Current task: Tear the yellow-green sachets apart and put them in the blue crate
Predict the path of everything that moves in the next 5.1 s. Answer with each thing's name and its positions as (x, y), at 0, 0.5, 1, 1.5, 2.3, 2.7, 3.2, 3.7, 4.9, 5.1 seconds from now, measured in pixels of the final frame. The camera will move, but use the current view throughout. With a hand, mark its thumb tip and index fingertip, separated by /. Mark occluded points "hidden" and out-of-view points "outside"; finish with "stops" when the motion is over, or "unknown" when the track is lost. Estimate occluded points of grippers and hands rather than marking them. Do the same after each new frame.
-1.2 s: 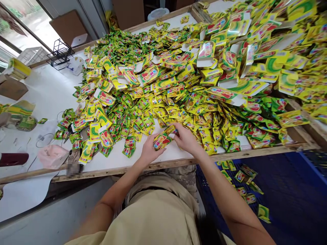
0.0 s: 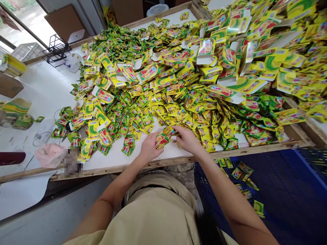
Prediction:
small yellow-green carton: (161, 141) (162, 142) (166, 144) (164, 149) (163, 149) (164, 143) (164, 147) (163, 150) stops
bunch of yellow and green sachets: (169, 132) (169, 134) (172, 137) (166, 142) hidden hidden hidden hidden hidden hidden
left hand: (161, 147)/(161, 134) (161, 147)/(161, 134) (170, 149)/(167, 140) (169, 149)/(167, 143) (170, 149)/(165, 144) (169, 143)/(164, 139) (160, 134)/(167, 138) (161, 141)/(162, 139) (159, 145)/(158, 141) (160, 145)/(158, 139)
right hand: (175, 136)/(167, 128) (171, 137)/(168, 137) (176, 135)/(172, 136) (169, 142)/(164, 145) (167, 140)/(161, 140) (172, 134)/(168, 126) (166, 141)/(163, 136) (162, 140)/(163, 136) (165, 143)/(162, 142) (161, 145)/(162, 142)

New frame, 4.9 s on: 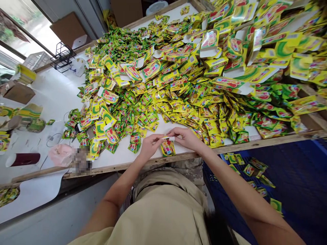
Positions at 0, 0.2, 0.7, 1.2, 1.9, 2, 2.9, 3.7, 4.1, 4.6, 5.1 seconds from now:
green sachet: hidden hidden hidden hidden (147, 138) (146, 138) (148, 135) (148, 132) (151, 133) (158, 136) (159, 135)
yellow sachet: hidden hidden hidden hidden hidden (155, 122) (162, 136) (158, 134) (157, 131) (161, 139) (161, 139)
left hand: (165, 141)/(164, 138) (167, 141)/(164, 135) (164, 139)/(166, 136) (165, 142)/(167, 139) (149, 139)/(141, 134) (148, 139)/(140, 133) (149, 133)/(147, 132) (148, 132)/(148, 129) (156, 132)/(151, 128) (159, 136)/(157, 131) (157, 135)/(154, 131)
right hand: (171, 139)/(168, 139) (167, 140)/(168, 138) (169, 138)/(170, 137) (167, 142)/(167, 138) (158, 128)/(155, 126) (156, 125)/(154, 122) (165, 139)/(168, 136) (161, 137)/(166, 137) (159, 137)/(164, 137) (168, 132)/(165, 135) (167, 134)/(169, 136)

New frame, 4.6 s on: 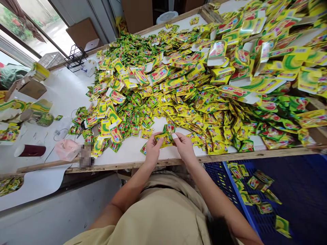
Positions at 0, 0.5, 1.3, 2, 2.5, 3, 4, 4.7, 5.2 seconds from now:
small yellow-green carton: (116, 135) (116, 135) (113, 132) (165, 141) (169, 142) (172, 144) (168, 142) (168, 147) (167, 148)
green sachet: (161, 138) (162, 137) (176, 137) (180, 130) (176, 128) (175, 131) (171, 132) (170, 135) (168, 137)
yellow sachet: (165, 141) (165, 141) (172, 141) (177, 135) (175, 133) (174, 134) (170, 135) (169, 137) (167, 140)
left hand: (163, 138)/(161, 133) (161, 137)/(157, 133) (122, 133)/(108, 130) (169, 148)/(165, 133) (173, 148)/(168, 133) (177, 150)/(170, 135) (174, 146)/(165, 133) (173, 141)/(172, 135) (174, 146)/(172, 135)
right hand: (172, 135)/(169, 137) (171, 137)/(172, 139) (171, 138)/(173, 136) (178, 132)/(180, 128) (178, 130)/(173, 125) (175, 128)/(175, 124) (175, 139)/(179, 136) (176, 136)/(177, 136) (173, 137)/(175, 134)

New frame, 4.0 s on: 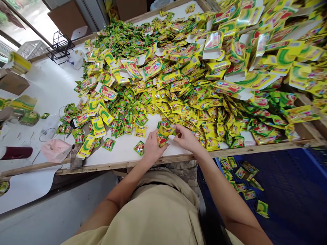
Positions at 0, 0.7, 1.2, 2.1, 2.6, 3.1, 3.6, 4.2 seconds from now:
small yellow-green carton: (162, 140) (162, 146) (161, 147) (161, 148) (161, 149) (161, 150) (161, 150) (161, 147)
green sachet: (166, 130) (164, 133) (162, 135) (163, 137) (162, 137) (161, 138) (162, 138) hidden
yellow sachet: (164, 133) (163, 136) (161, 138) (162, 140) (162, 139) hidden hidden hidden
left hand: (168, 144)/(159, 130) (167, 139)/(166, 133) (168, 145)/(166, 133) (171, 147)/(169, 139) stops
right hand: (169, 136)/(173, 134) (170, 134)/(171, 134) (167, 135)/(169, 132) (170, 134)/(164, 137) (169, 133)/(166, 134) (169, 136)/(163, 138) (170, 134)/(164, 135) (169, 138)/(160, 141)

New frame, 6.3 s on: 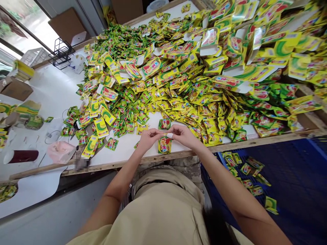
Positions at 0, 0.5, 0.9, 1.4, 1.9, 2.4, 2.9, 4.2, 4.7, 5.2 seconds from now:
green sachet: (137, 145) (137, 145) (144, 146) (153, 135) (164, 140) (164, 140) (163, 140) (164, 135) (168, 135) (161, 140)
green sachet: (165, 124) (165, 124) (165, 124) (167, 135) (170, 126) (164, 130) (165, 127) (165, 132) (169, 132) (158, 139)
yellow sachet: (143, 129) (143, 129) (143, 129) (143, 129) (145, 131) (160, 136) (159, 132) (163, 139) (162, 138) (161, 152)
left hand: (165, 135)/(164, 135) (163, 138)/(163, 134) (143, 147)/(139, 143) (154, 134)/(152, 134) (144, 132)/(142, 127) (165, 140)/(156, 132) (161, 132)/(154, 126) (167, 137)/(165, 132) (167, 138)/(163, 135) (125, 116)/(117, 114)
right hand: (166, 136)/(168, 135) (167, 137)/(165, 135) (208, 142)/(201, 139) (169, 132)/(164, 127) (171, 130)/(173, 129) (167, 129)/(171, 131) (169, 131)/(171, 132) (170, 134)/(172, 136) (165, 134)/(170, 135) (159, 142)/(162, 144)

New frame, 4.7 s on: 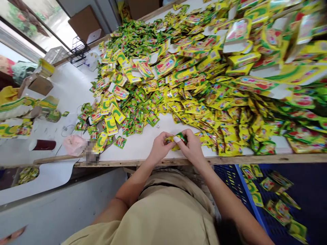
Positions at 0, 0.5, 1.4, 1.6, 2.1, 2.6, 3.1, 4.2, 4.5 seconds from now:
green sachet: (178, 139) (170, 143) (202, 120) (188, 127) (178, 129) (177, 128) (177, 128) (177, 131) (176, 131)
green sachet: (181, 137) (170, 141) (203, 119) (189, 125) (179, 128) (179, 126) (179, 126) (178, 129) (177, 130)
yellow sachet: (173, 142) (172, 156) (195, 122) (184, 127) (182, 133) (181, 134) (181, 135) (179, 136) (177, 137)
small yellow-green carton: hidden (120, 117) (177, 137) (177, 138) (180, 144) (178, 146) stops
left hand: (178, 143)/(174, 138) (135, 116)/(127, 113) (177, 139)/(177, 136) (175, 138)/(175, 136) (180, 143)/(181, 142) (180, 140)/(181, 142) (180, 140)/(180, 141) (183, 142)/(180, 140) (182, 143)/(178, 141)
right hand: (176, 137)/(182, 139) (169, 145)/(172, 148) (198, 115)/(199, 120) (188, 122)/(191, 125) (181, 127)/(180, 126) (185, 131)/(180, 124) (185, 135)/(184, 134) (180, 133)/(181, 134) (184, 135)/(178, 136)

